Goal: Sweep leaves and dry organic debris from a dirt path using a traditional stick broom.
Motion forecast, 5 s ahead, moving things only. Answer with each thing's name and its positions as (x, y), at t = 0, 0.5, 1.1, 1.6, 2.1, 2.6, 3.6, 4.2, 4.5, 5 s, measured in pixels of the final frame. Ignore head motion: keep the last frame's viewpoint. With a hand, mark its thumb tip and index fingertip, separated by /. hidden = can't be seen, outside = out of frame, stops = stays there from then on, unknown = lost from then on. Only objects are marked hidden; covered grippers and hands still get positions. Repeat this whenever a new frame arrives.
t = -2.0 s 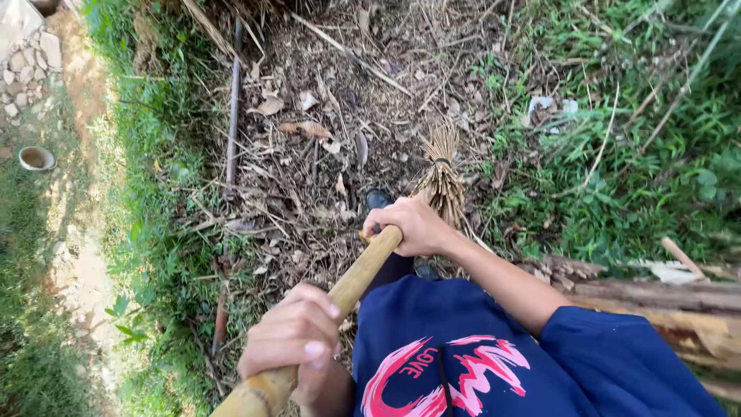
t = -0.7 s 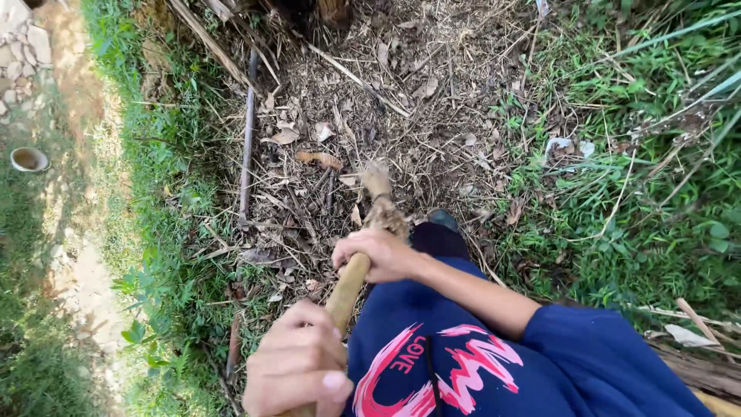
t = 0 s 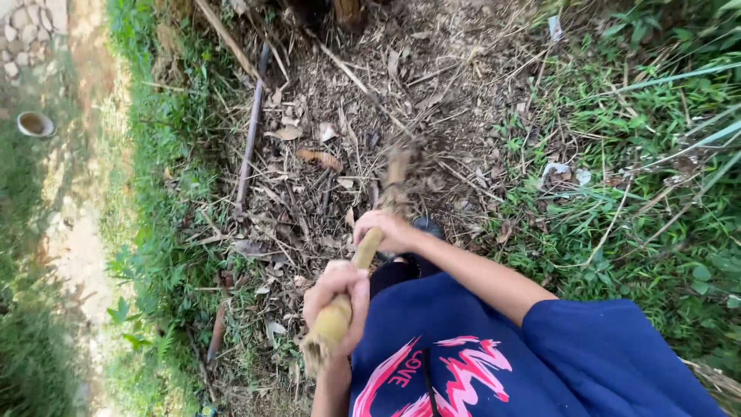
bamboo-handled stick broom: (372, 240) (404, 223) (377, 235) (401, 249) (364, 300) (364, 277) (352, 357) (346, 374) (304, 406) (334, 307)
left hand: (364, 278)/(360, 275) (389, 295)/(374, 291) (375, 291)/(367, 287) (381, 284)/(373, 275) (381, 363)/(372, 366) (367, 330)/(356, 325) outside outside outside (337, 363)/(327, 358)
right hand: (363, 243)/(359, 237) (395, 230)/(386, 219) (368, 246)/(362, 238) (398, 256)/(387, 249) (365, 310)/(354, 304) (369, 279)/(360, 275) (348, 352)/(348, 342) (354, 369)/(342, 361) (313, 402)/(301, 394) (345, 299)/(334, 299)

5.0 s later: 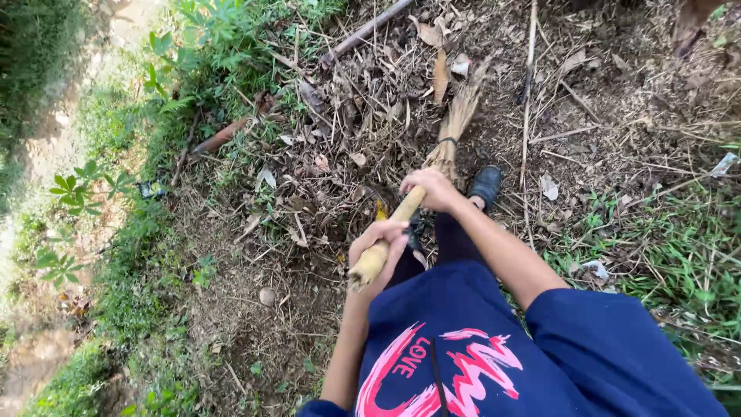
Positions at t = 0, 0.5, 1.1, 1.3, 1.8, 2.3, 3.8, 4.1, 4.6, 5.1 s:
bamboo-handled stick broom: (416, 196) (338, 257) (412, 259) (397, 259) (353, 298) (406, 205) (453, 40) (446, 79) (444, 83) (486, 82)
left hand: (404, 238)/(403, 225) (339, 303)/(330, 290) (395, 301)/(390, 286) (382, 298)/(377, 284) (338, 411)/(317, 411) (388, 295)/(380, 277) (470, 70)/(462, 55) (485, 88)/(482, 68) (510, 78)/(508, 55) (497, 92)/(494, 74)
right hand: (407, 202)/(401, 193) (336, 264)/(326, 257) (408, 262)/(400, 252) (400, 268)/(386, 257) (347, 301)/(338, 292) (388, 208)/(389, 197) (426, 74)/(425, 61) (429, 116)/(426, 108) (417, 145)/(409, 134) (464, 115)/(463, 102)

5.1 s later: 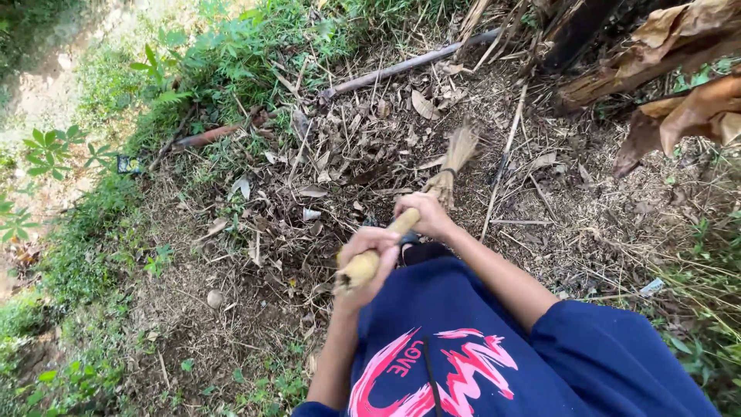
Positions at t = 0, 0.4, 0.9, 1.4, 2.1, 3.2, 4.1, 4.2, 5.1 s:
bamboo-handled stick broom: (409, 218) (347, 242) (364, 227) (298, 273) (302, 239) (255, 304) (250, 332) (291, 307) (211, 326)
left hand: (396, 249)/(394, 238) (394, 297)/(384, 279) (358, 267)/(352, 262) (315, 303)/(305, 296) (283, 303)/(270, 303) (220, 389)/(193, 393) outside (251, 354)/(240, 355) outside
right hand: (398, 225)/(398, 215) (332, 256)/(330, 246) (361, 234)/(357, 225) (305, 286)/(299, 280) (314, 240)/(302, 233) (273, 310)/(273, 298) (269, 331)/(264, 321) (306, 305)/(296, 298) (265, 301)/(250, 299)

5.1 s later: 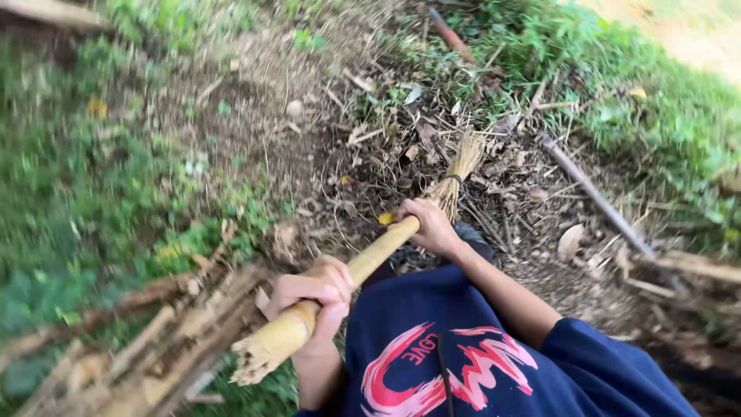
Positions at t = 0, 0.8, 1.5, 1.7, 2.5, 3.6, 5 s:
bamboo-handled stick broom: (406, 227) (409, 326) (412, 397) (397, 410) (428, 356) (468, 377) outside
left hand: (347, 302)/(328, 298) (451, 356)/(444, 354) outside outside outside outside outside
right hand: (403, 230)/(401, 218) (412, 329)/(408, 327) (426, 377)/(418, 372) (408, 391)/(401, 385) (434, 340)/(426, 332) (468, 355)/(461, 351) (517, 410)/(509, 402)

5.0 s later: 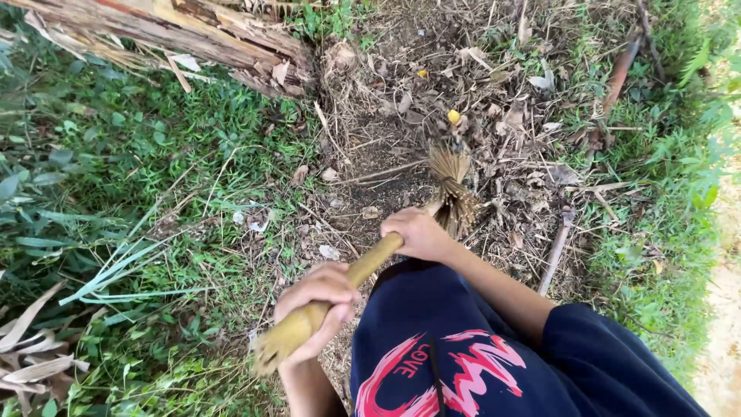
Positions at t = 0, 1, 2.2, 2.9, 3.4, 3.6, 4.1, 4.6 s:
bamboo-handled stick broom: (391, 242) (425, 186) (349, 37) outside (343, 29) (339, 27) outside (349, 33)
left hand: (353, 302)/(349, 294) (414, 215)/(410, 196) (331, 35)/(328, 25) outside (337, 33)/(340, 20) (311, 20)/(314, 4) outside (342, 34)/(343, 19)
right hand: (386, 249)/(388, 238) (411, 200)/(415, 185) (348, 66)/(353, 61) (299, 44)/(304, 31) (339, 53)/(345, 45) (339, 60)/(345, 50) (306, 49)/(311, 33) (348, 60)/(349, 55)

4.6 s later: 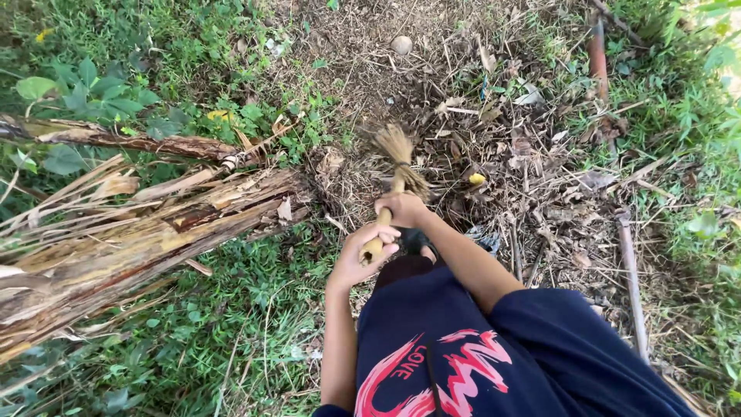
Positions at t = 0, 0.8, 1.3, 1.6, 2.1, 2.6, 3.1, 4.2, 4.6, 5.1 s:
bamboo-handled stick broom: (386, 214) (469, 260) (661, 253) (640, 278) outside (695, 317) outside (716, 306) outside outside
left hand: (399, 248)/(395, 235) (449, 370)/(437, 361) (644, 294)/(649, 285) (710, 318)/(720, 314) outside outside outside outside outside outside
right hand: (381, 220)/(379, 214) (434, 257)/(438, 244) (608, 241)/(620, 235) (574, 258)/(585, 248) (668, 294)/(685, 292) (611, 293)/(617, 286) (653, 315)/(668, 309) (643, 280)/(655, 275) (656, 290)/(670, 280) (671, 261)/(684, 261)

